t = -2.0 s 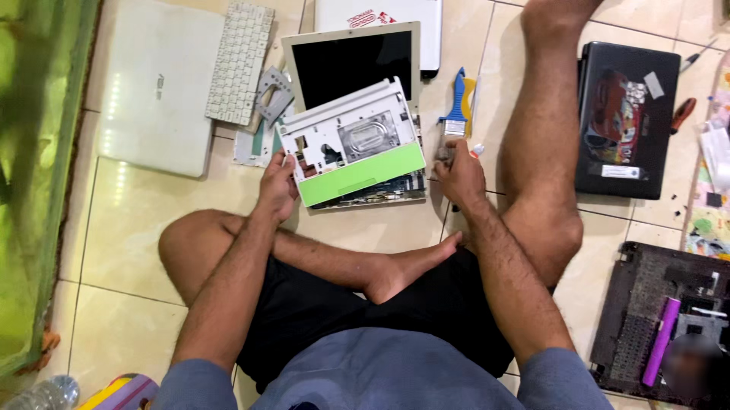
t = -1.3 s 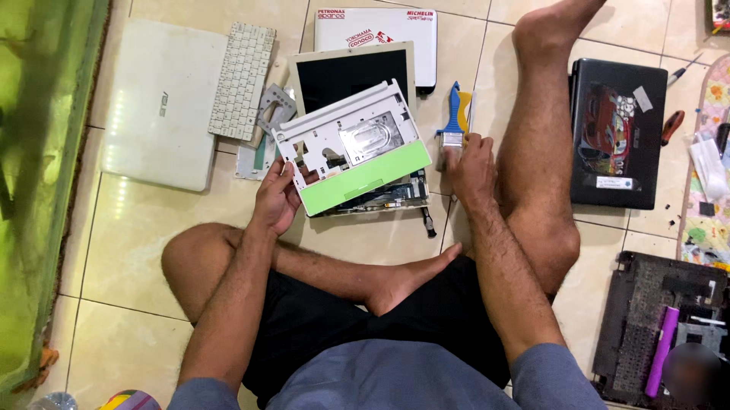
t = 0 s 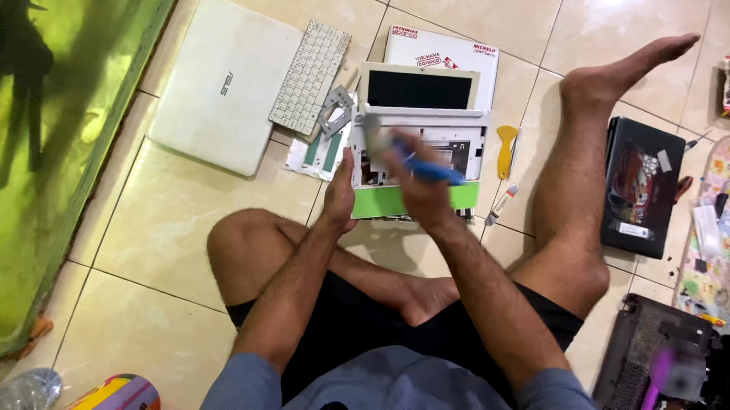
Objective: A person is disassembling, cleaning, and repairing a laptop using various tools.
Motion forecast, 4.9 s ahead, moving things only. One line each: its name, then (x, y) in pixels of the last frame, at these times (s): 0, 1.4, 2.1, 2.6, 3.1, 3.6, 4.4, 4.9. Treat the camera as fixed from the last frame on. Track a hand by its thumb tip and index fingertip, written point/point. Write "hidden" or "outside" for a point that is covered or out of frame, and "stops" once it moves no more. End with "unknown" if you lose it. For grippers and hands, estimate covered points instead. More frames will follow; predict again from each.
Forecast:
white and green laptop palmrest cover: (416, 163) (418, 171) (405, 157) (417, 162) (422, 165) (394, 188) (403, 198) (397, 193)
blue-handled paintbrush: (408, 157) (454, 154) (476, 186) (457, 186) (526, 203) (440, 260) (453, 136) (442, 135)
left hand: (339, 157)/(353, 156) (354, 157)/(386, 156) (329, 150)/(372, 145) (333, 161)/(344, 139) (335, 143)/(381, 147) (359, 169)/(408, 168) (371, 180)/(414, 180) (361, 164)/(417, 173)
right hand: (391, 152)/(386, 133) (446, 144)/(442, 132) (462, 179)/(456, 168) (439, 178)/(435, 167) (492, 193)/(491, 192) (416, 252)/(404, 239) (421, 138)/(427, 133) (416, 132)/(422, 129)

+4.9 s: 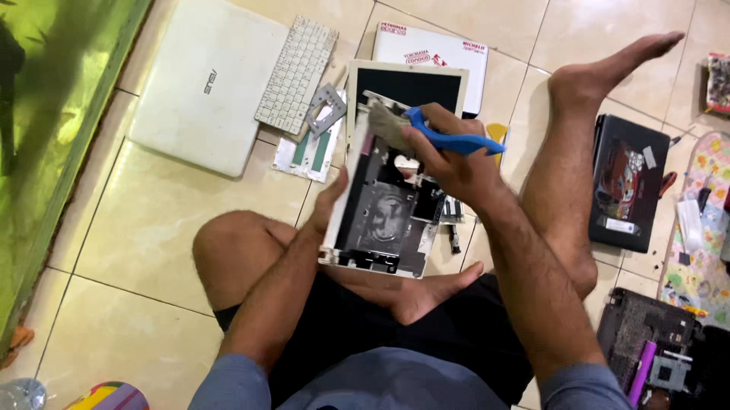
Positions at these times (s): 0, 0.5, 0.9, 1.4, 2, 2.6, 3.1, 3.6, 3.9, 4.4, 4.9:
white and green laptop palmrest cover: (386, 191) (387, 187) (373, 169) (327, 138) (249, 52) (285, 76) (296, 78) stops
blue-handled paintbrush: (429, 133) (505, 137) (449, 207) (460, 184) (542, 168) (515, 160) stops
black and silver screwdriver: (454, 237) (454, 237) (454, 237) (454, 237) (454, 237) (454, 237) (454, 237) (467, 200) (479, 185) (490, 181) (486, 183)
white Acer laptop with exposed motherboard: (405, 139) (405, 139) (405, 139) (405, 139) (405, 139) (405, 139) (405, 139) (398, 147) (396, 152) (401, 175) (405, 174)
white screen bezel frame: (407, 95) (407, 95) (407, 95) (407, 95) (407, 95) (407, 95) (407, 95) (400, 105) (397, 112) (405, 135) (410, 134)
left hand: (348, 164)/(404, 171) (338, 161)/(406, 168) (321, 153)/(377, 142) (276, 145)/(299, 135) (208, 47)/(191, 36) (256, 46)/(243, 35) (329, 110)/(317, 96) (343, 158)/(336, 156) (345, 160)/(337, 159) (350, 179)/(343, 175) (355, 175)/(346, 169)
right hand: (403, 130)/(408, 127) (466, 116)/(479, 117) (423, 201)/(431, 195) (435, 171)/(435, 177) (524, 165)/(526, 167) (496, 178)/(507, 157) (458, 222)/(464, 195) (461, 213)/(467, 203) (478, 200)/(477, 186) (490, 182)/(495, 177) (484, 182)/(486, 182)

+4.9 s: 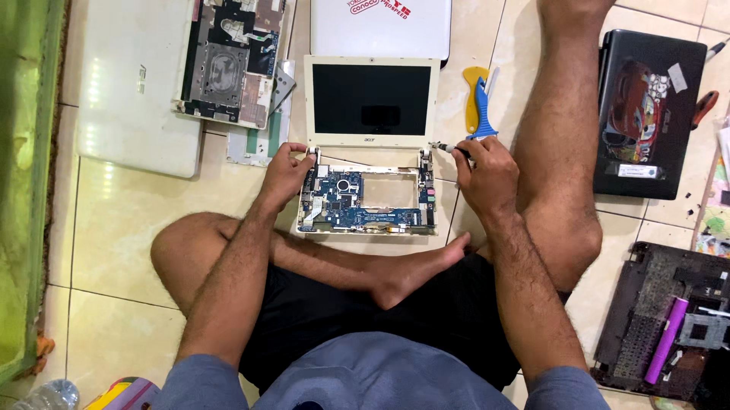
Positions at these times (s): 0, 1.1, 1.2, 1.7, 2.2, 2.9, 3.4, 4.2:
black and silver screwdriver: (455, 150) (443, 143) (442, 145) (444, 144) (449, 144) (366, 152) (362, 151) (319, 149)
left hand: (315, 159)/(308, 152) (319, 161)/(308, 153) (317, 162)/(306, 153) (319, 164)/(308, 156) (318, 165)/(309, 157) (329, 152)/(336, 149) (249, 154)/(249, 154) (274, 156)/(271, 155)
right hand: (455, 148)/(459, 147) (437, 158)/(445, 134) (446, 149)/(446, 137) (456, 144)/(444, 138) (444, 156)/(450, 137) (374, 148)/(377, 138) (371, 149)/(377, 139) (324, 148)/(325, 144)

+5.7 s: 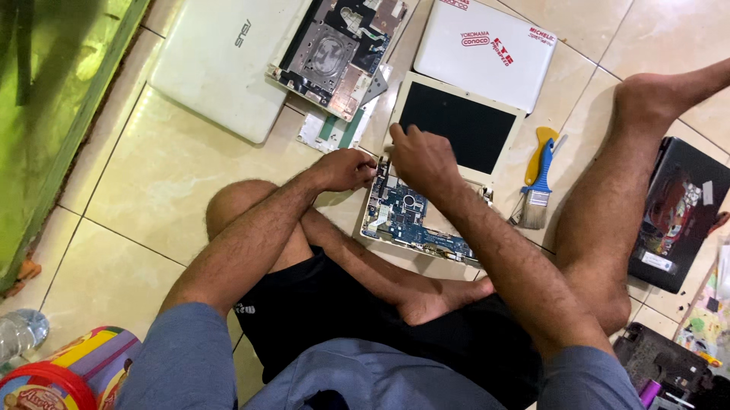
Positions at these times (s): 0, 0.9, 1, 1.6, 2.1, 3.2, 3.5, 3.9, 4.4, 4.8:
black and silver screwdriver: (394, 145) (402, 152) (404, 152) (453, 148) (547, 183) (592, 187) (599, 178) (581, 191) stops
white Acer laptop with exposed motherboard: (441, 172) (441, 172) (441, 172) (441, 172) (441, 172) (442, 175) (437, 191) (421, 233) stops
white screen bezel frame: (456, 129) (456, 129) (456, 129) (456, 129) (456, 129) (461, 131) (456, 147) (437, 191) (427, 195) (430, 192)
left hand: (373, 172)/(376, 170) (373, 174)/(374, 167) (370, 169)/(374, 161) (360, 144)/(359, 141) (330, 142)/(328, 137) (383, 186)/(371, 172) (377, 204)/(365, 189) (375, 237)/(361, 232) (433, 167)/(434, 152) (438, 158)/(431, 152)
right hand: (397, 153)/(395, 144) (400, 151)/(397, 145) (402, 149)/(396, 142) (439, 144)/(442, 138) (524, 198)/(536, 181) (503, 181)/(519, 163) (495, 170)/(531, 145) (476, 187)/(485, 171) (444, 163)/(447, 164) (452, 167)/(457, 163)

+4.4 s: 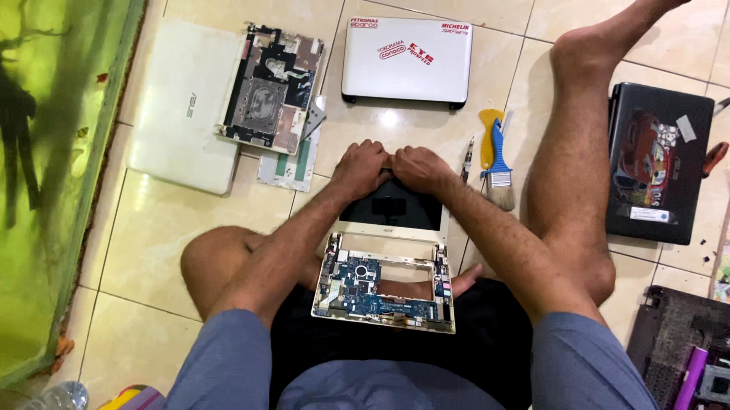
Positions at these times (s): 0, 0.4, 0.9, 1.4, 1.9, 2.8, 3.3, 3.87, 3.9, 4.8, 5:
white Acer laptop with exposed motherboard: (388, 240) (390, 238) (391, 241) (393, 240) (389, 247) (391, 230) (393, 229) stops
white screen bezel frame: (392, 202) (393, 198) (394, 199) (393, 199) (393, 206) (388, 186) (394, 185) (374, 164) (375, 164) (297, 81) (253, 72)
left hand: (390, 174)/(387, 160) (391, 164)/(384, 161) (353, 167)/(358, 157) (346, 211)/(331, 164) (344, 224)/(335, 195) (340, 215)/(334, 208) (338, 214)/(336, 210) (331, 212)/(323, 203) (330, 211)/(324, 203) (269, 148)/(262, 142) (247, 131)/(240, 130)
right hand: (401, 167)/(404, 168) (407, 170)/(413, 164) (435, 172)/(437, 168) (437, 194)/(443, 167) (444, 197)/(450, 176) (420, 222)/(418, 186) (386, 232)/(388, 219) (388, 202)/(382, 196) (389, 202)/(382, 196) (437, 185)/(446, 154) (450, 222)/(458, 197)

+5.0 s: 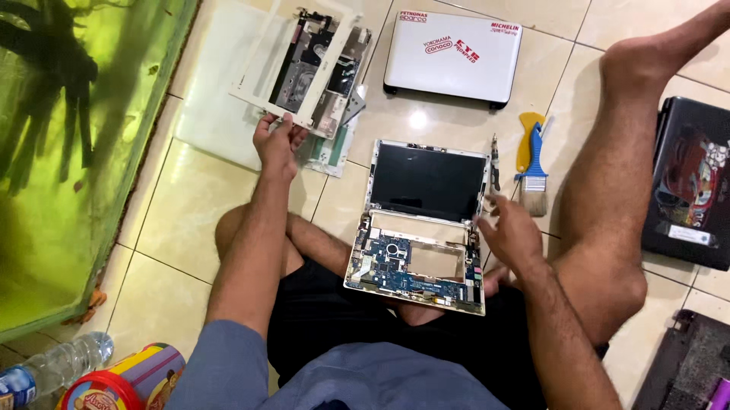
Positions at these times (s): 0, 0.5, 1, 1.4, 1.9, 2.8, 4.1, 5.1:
black and silver screwdriver: (495, 165) (502, 161) (539, 166) (535, 178) (531, 179) (531, 176) (479, 172) (485, 171)
left hand: (285, 115)/(279, 114) (293, 113)/(291, 126) (377, 189)/(373, 178) stops
right hand: (475, 222)/(485, 197) (488, 183)/(501, 173) (531, 170)/(541, 154) (526, 175)/(529, 173) (525, 176)/(529, 175) (525, 175)/(528, 174) (497, 166)/(502, 158) (500, 176)/(500, 160)

